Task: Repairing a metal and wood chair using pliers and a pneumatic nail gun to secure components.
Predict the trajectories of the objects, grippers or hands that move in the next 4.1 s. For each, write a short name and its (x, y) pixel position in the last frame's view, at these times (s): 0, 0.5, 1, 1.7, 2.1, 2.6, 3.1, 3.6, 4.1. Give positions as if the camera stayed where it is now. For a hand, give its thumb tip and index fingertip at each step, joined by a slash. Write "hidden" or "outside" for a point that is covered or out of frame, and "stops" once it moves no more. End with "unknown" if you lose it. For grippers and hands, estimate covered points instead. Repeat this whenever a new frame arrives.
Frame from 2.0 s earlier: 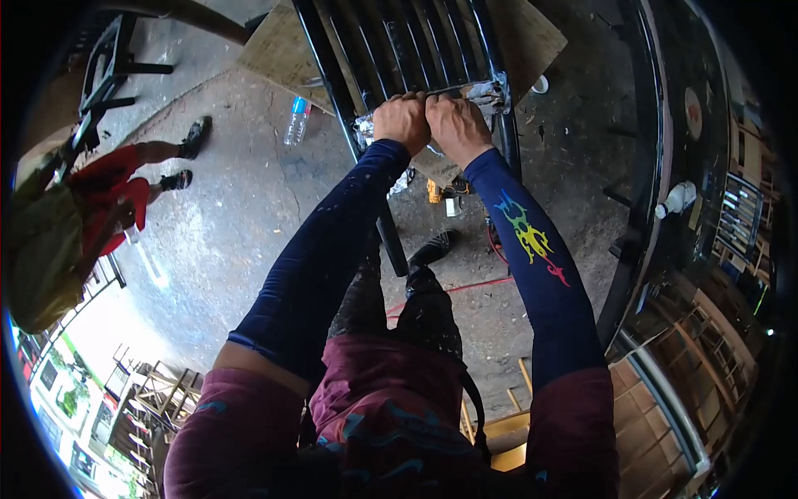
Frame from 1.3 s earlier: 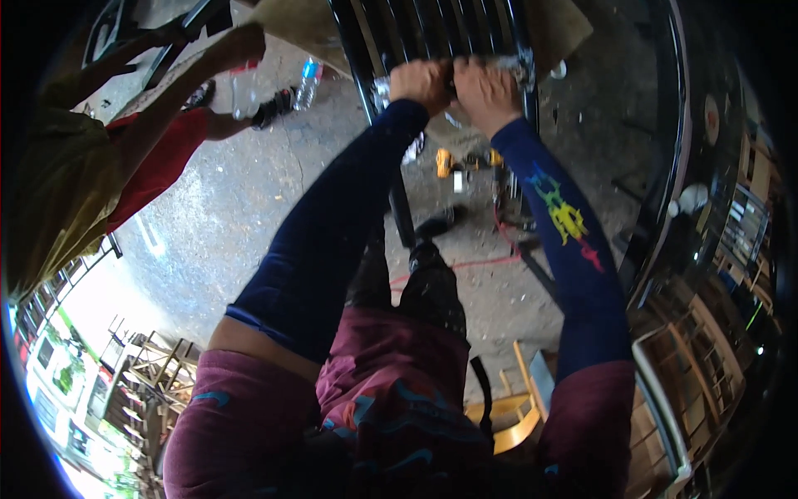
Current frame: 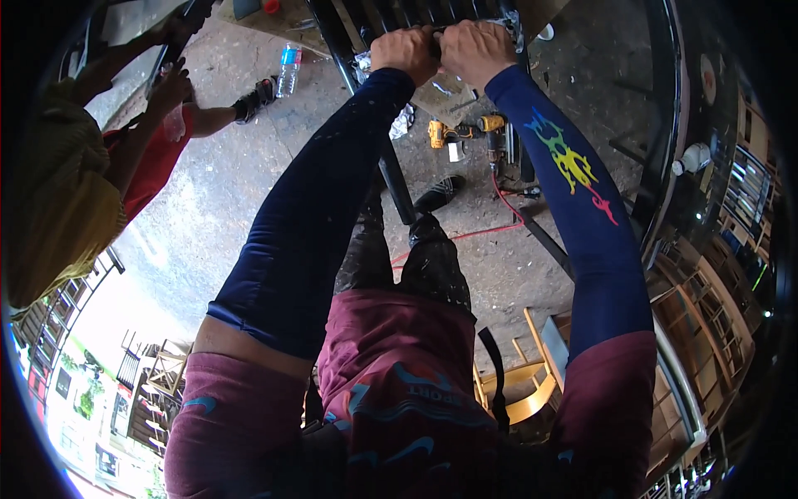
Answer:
right hand: (443, 59)/(452, 36) (444, 57)/(450, 46) (450, 54)/(458, 46) (450, 53)/(450, 52) (453, 48)/(453, 41) (449, 47)/(453, 43) (450, 39)/(453, 39) (449, 45)/(454, 46) (448, 53)/(460, 41)

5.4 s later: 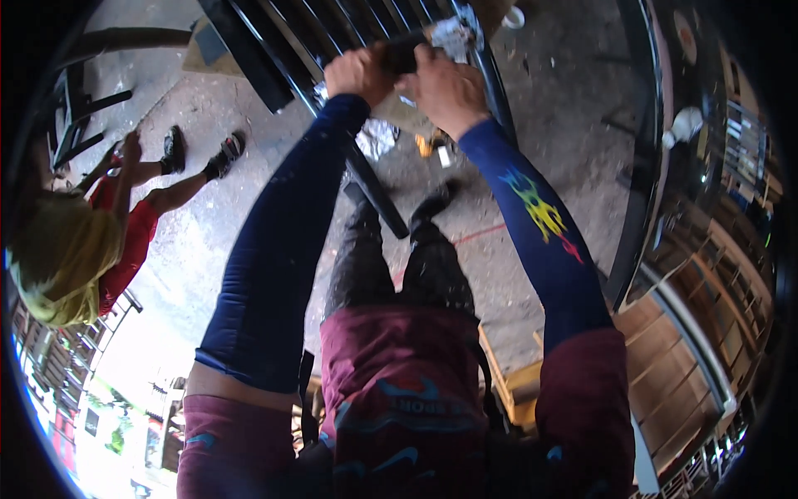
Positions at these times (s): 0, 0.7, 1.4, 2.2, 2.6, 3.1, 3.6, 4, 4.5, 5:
small metal scraper blade: hidden hidden hidden hidden hidden hidden hidden hidden (440, 115) (436, 76)
left hand: (406, 76)/(381, 53) (368, 83)/(353, 48) (350, 73)/(341, 45) (368, 88)/(363, 54) (363, 87)/(363, 49) (372, 75)/(360, 46) (362, 65)/(350, 36) (375, 74)/(349, 33) (350, 217)/(339, 202) (407, 86)/(388, 44)
right hand: (417, 83)/(423, 78) (437, 203)/(441, 206) (406, 178)/(407, 172) (400, 171)/(399, 166) (497, 152)/(505, 143) (556, 252)/(562, 246) (424, 292)/(430, 287) (443, 271)/(450, 261) (441, 118)/(446, 126) (443, 80)/(443, 75)

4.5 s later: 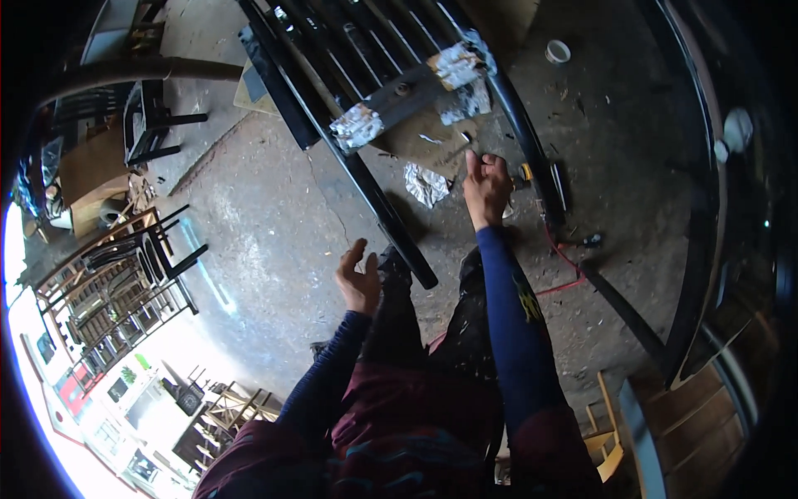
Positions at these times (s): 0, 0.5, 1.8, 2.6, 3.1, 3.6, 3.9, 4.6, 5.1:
small metal scraper blade: (470, 151) (447, 104) hidden (457, 79) (440, 93) (423, 108) (413, 117) (418, 88) (421, 68)
left hand: (372, 255)/(363, 239) (422, 118)/(401, 77) (420, 104)/(411, 84) (426, 119)/(422, 101) (422, 120)/(421, 100) (414, 109)/(412, 95) (418, 120)/(417, 97) stops
right hand: (470, 153)/(479, 163) (453, 107)/(455, 102) (420, 98)/(431, 91) (441, 78)/(452, 113) (440, 104)/(439, 96) (434, 96)/(421, 110) (415, 110)/(436, 122) (410, 112)/(429, 103) (415, 70)/(435, 99)

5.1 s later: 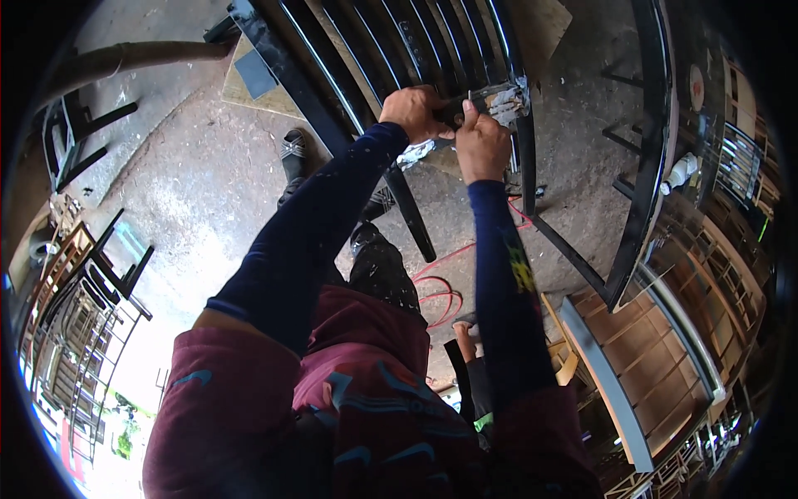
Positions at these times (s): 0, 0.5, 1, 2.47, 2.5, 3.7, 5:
small metal scraper blade: (470, 97) (461, 115) (453, 133) (467, 109) (474, 104) hidden (457, 132)
right hand: (471, 104)/(475, 126) (468, 122)/(464, 107) (463, 141)/(468, 143) (460, 115)/(469, 132) (462, 108)/(468, 132) (471, 130)/(473, 118) (453, 128)/(460, 139)

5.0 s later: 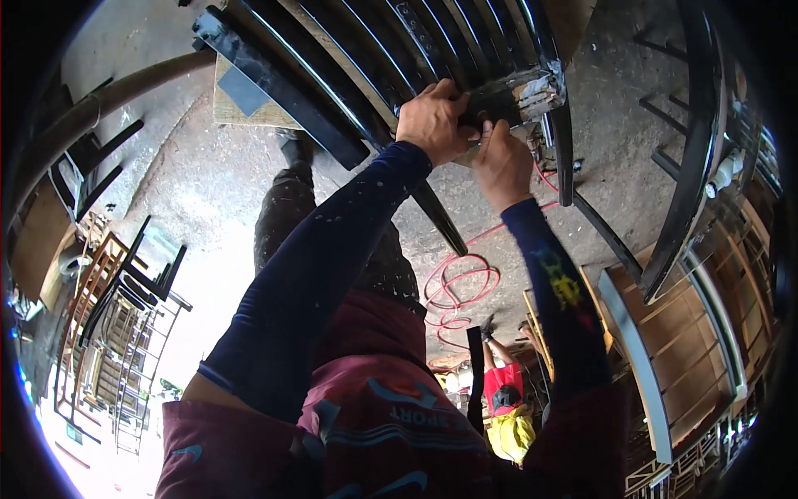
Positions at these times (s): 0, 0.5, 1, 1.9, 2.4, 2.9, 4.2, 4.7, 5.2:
small metal scraper blade: (483, 127) hidden hidden hidden hidden hidden hidden hidden (337, 251)
left hand: (475, 130)/(467, 97) (468, 136)/(472, 108) (478, 139)/(485, 73) (461, 105)/(444, 42) (468, 61)/(480, 5) (490, 79)/(505, 32) (378, 55)/(382, 46) (402, 78)/(406, 72) (403, 96)/(402, 90)
right hand: (478, 123)/(487, 134) (499, 136)/(476, 137) (455, 228)/(448, 233) (415, 283)/(403, 283) (391, 284)/(381, 288) (356, 257)/(352, 260) (334, 267)/(331, 265) (340, 267)/(336, 266) (337, 259)/(335, 255)

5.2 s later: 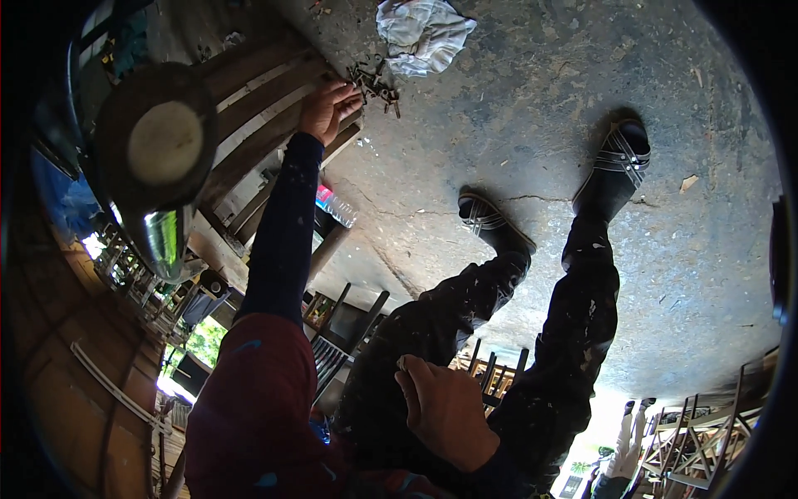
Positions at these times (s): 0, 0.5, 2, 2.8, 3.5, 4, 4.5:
left hand: (346, 85)/(347, 81) (369, 107)/(372, 97) (142, 180)/(146, 172) (130, 181)/(140, 173) (125, 181)/(142, 167) (135, 164)/(155, 147) (141, 199)/(149, 157)
right hand: (400, 379)/(408, 369) (407, 372)/(412, 359) (109, 220)/(104, 207) (107, 184)/(100, 183) (116, 182)/(107, 180) (125, 185)/(118, 173) (120, 201)/(125, 186)

